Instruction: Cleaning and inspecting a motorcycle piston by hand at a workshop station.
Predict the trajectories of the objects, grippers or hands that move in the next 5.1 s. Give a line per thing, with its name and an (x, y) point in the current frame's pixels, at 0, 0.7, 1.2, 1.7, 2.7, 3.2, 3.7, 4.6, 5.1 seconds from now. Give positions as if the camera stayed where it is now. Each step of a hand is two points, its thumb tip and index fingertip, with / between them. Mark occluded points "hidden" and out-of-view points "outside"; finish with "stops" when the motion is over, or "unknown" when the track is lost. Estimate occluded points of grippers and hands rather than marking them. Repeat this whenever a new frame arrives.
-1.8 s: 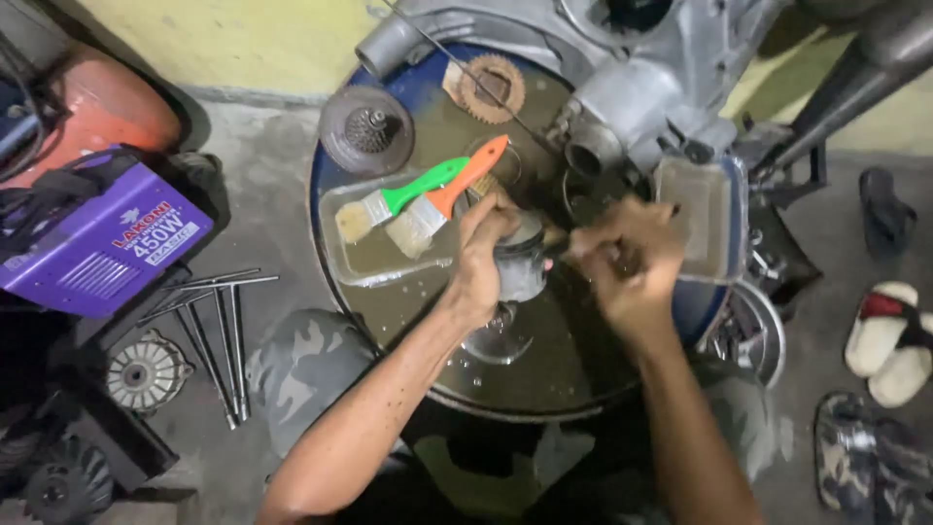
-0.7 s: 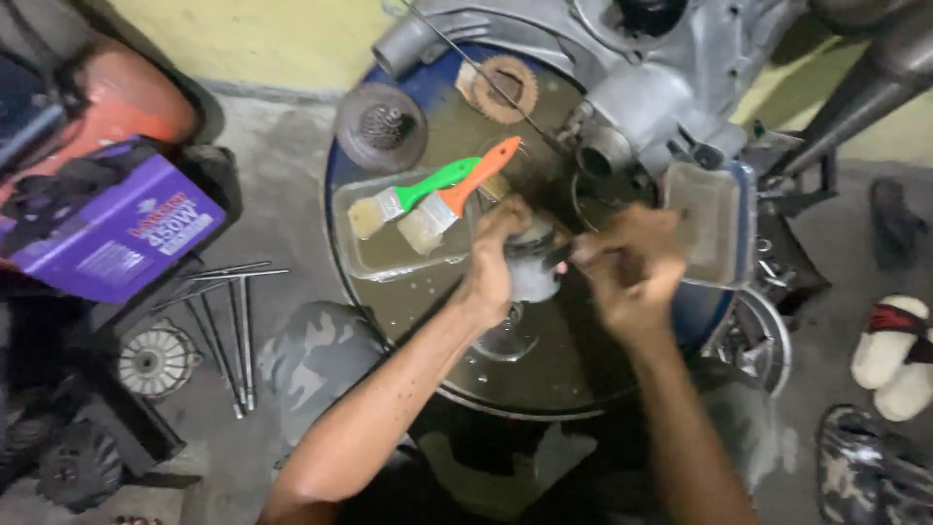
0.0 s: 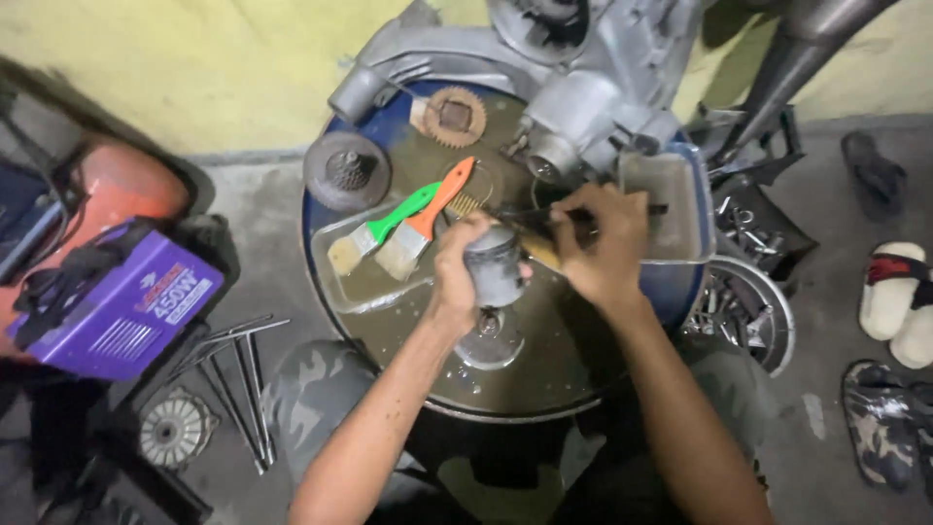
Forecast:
grey metal piston: (494, 267) (484, 241) (478, 245) (482, 251) (488, 255) stops
small black scrubbing brush: (580, 217) (564, 258) (564, 208) (545, 231) (514, 254) (540, 236) (534, 242) (548, 226) (551, 237)
left hand: (485, 222)/(497, 228) (482, 199)/(499, 210) (469, 198)/(497, 212) (468, 205)/(500, 220) (472, 215)/(482, 225) (474, 220)/(501, 234) (468, 220)/(471, 233) (470, 219)/(486, 231) (473, 216)/(496, 224)
right hand: (552, 215)/(559, 216) (518, 276)/(518, 272) (538, 206)/(535, 189) (520, 225)/(512, 225) (493, 255)/(491, 258) (525, 230)/(533, 229) (508, 235)/(515, 237) (526, 219)/(527, 223) (518, 231)/(519, 239)

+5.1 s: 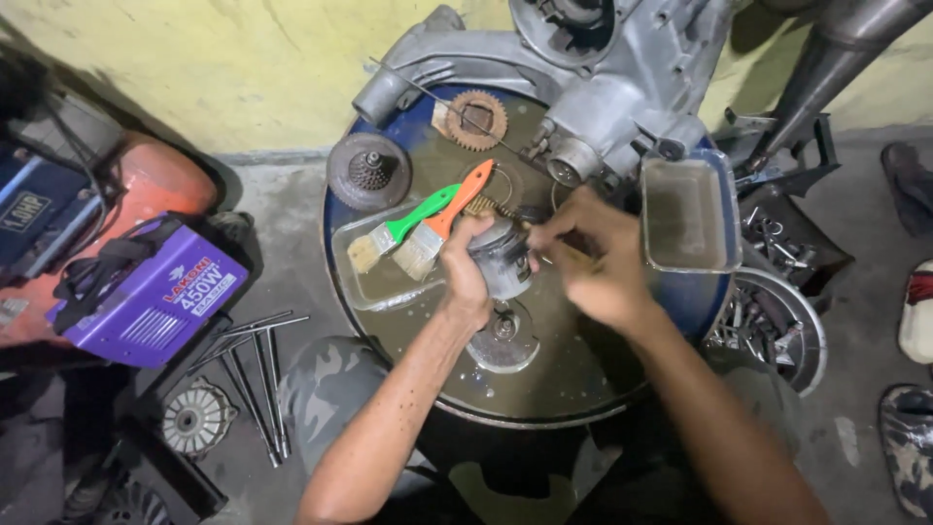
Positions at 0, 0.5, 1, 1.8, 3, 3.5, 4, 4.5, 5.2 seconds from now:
grey metal piston: (501, 260) (492, 258) (492, 254) (481, 193) (494, 219) (513, 237) (508, 234) (515, 239) (481, 205)
small black scrubbing brush: (569, 238) (540, 237) (554, 235) (562, 261) (589, 248) (581, 243) (575, 254) (587, 238) (550, 281)
left hand: (490, 215)/(512, 225) (481, 213)/(501, 222) (484, 208)/(502, 225) (501, 214)/(461, 154) (511, 229)/(488, 182) (532, 251)/(516, 196) (528, 256)/(520, 188) (491, 279)/(519, 198) (527, 237)/(480, 173)
right hand: (535, 231)/(536, 238) (521, 229)/(523, 239) (532, 226)/(534, 232) (510, 275)/(502, 265) (577, 251)/(566, 238) (550, 228)/(542, 234) (543, 261)/(531, 268) (565, 227)/(551, 233) (555, 270)/(551, 260)

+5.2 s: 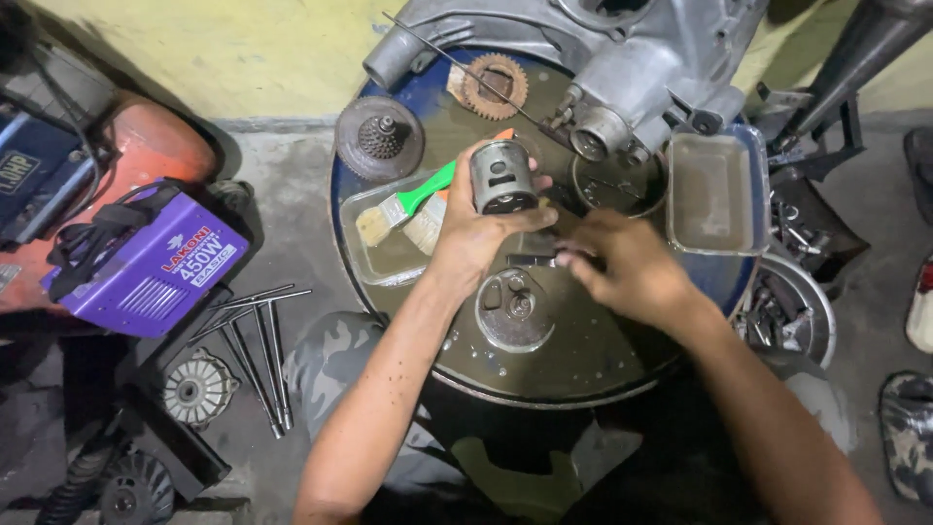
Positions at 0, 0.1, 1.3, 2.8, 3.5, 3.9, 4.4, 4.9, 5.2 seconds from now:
grey metal piston: (503, 178) (510, 180) (521, 217) (550, 222) (540, 237) (532, 253) (543, 234) (542, 255) (547, 249)
small black scrubbing brush: (574, 261) (632, 242) stops
left hand: (552, 214)/(503, 143) (552, 204)/(515, 149) (504, 163)/(522, 159) (581, 227)/(582, 162) (520, 175)/(536, 115) (490, 179)/(511, 100) (496, 191)/(513, 111) (531, 221)/(545, 114) (559, 222)/(570, 131)
right hand: (578, 250)/(573, 240) (598, 233)/(591, 226) (532, 242)/(511, 202) (515, 239)/(549, 192) (519, 249)/(533, 223) (551, 268)/(544, 237) (551, 254)/(546, 209) (529, 257)/(531, 224) (534, 250)/(540, 216)

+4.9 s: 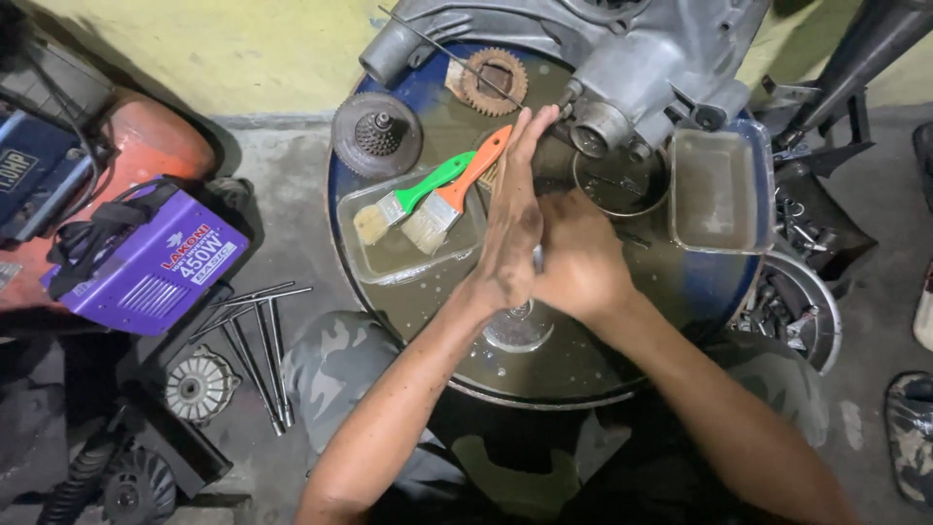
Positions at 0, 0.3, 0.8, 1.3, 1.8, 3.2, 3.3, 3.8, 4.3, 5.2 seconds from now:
grey metal piston: (542, 254) (547, 248) (555, 236) (551, 237) (549, 245) (542, 261) (538, 262) (542, 259) (566, 214) (561, 226)
left hand: (527, 221)/(542, 110) (557, 220)/(568, 128) (537, 245)/(561, 133) (499, 265)/(550, 117) (486, 266)/(548, 107) (506, 184)/(538, 100) (500, 178)/(531, 102) (491, 230)/(540, 109) (480, 155)/(544, 118) (600, 225)/(588, 155)
right hand: (529, 255)/(530, 222) (533, 248)/(539, 213) (534, 241)/(545, 217) (551, 250)/(547, 213) (547, 272)/(550, 217) (537, 274)/(540, 231) (544, 283)/(540, 231) (537, 274)/(536, 227) (534, 239)/(547, 192) (537, 233)/(550, 197)

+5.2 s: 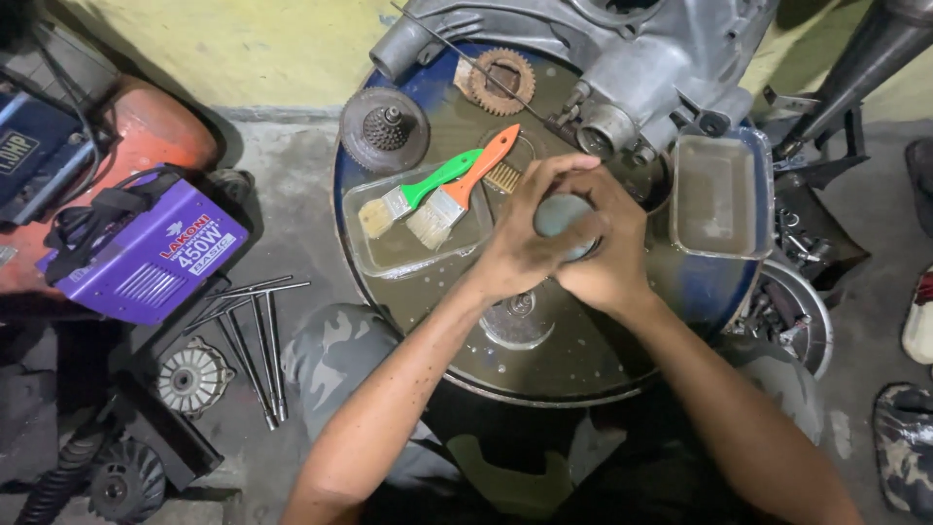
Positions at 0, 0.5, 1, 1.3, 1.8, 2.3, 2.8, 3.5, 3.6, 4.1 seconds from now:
grey metal piston: (567, 226) (578, 224) (585, 222) (567, 225) (609, 212) (619, 211) (621, 202) (609, 175) (606, 172) (597, 170)
left hand: (605, 226)/(596, 156) (590, 194)/(608, 161) (621, 264)/(586, 166) (601, 212)/(587, 179) (560, 198)/(597, 157) (573, 222)/(601, 169) (607, 223)/(608, 185) (568, 186)/(575, 166) (566, 186)/(573, 161) (557, 184)/(561, 166)
right hand: (542, 232)/(557, 197) (559, 221)/(568, 185) (556, 251)/(600, 168) (554, 216)/(572, 184) (560, 225)/(609, 165) (570, 227)/(613, 172) (591, 215)/(631, 170) (563, 208)/(640, 118) (568, 204)/(642, 119) (556, 206)/(626, 130)

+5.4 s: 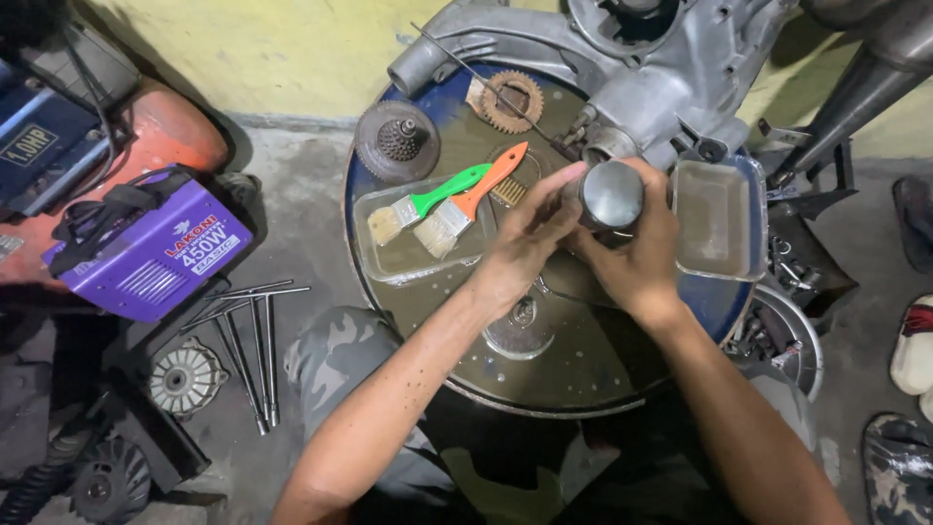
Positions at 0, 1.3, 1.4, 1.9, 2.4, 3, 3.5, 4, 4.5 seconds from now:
grey metal piston: (611, 198) (539, 223) (537, 220) (544, 226) (565, 240) (576, 251) (581, 256) (579, 249) (572, 246)
left hand: (577, 200)/(574, 163) (567, 196)/(554, 200) (579, 209)/(557, 203) (575, 203)/(573, 198) (608, 252)/(587, 228) (597, 242)/(599, 245) (604, 246)/(602, 248) (605, 238)/(598, 231) (598, 245)/(578, 206)
right hand: (564, 223)/(624, 159) (551, 267)/(566, 178) (553, 266)/(565, 181) (552, 265)/(578, 191) (555, 267)/(567, 196) (556, 261)/(570, 202) (557, 277)/(569, 209) (553, 268)/(563, 208) (563, 258)/(565, 217)

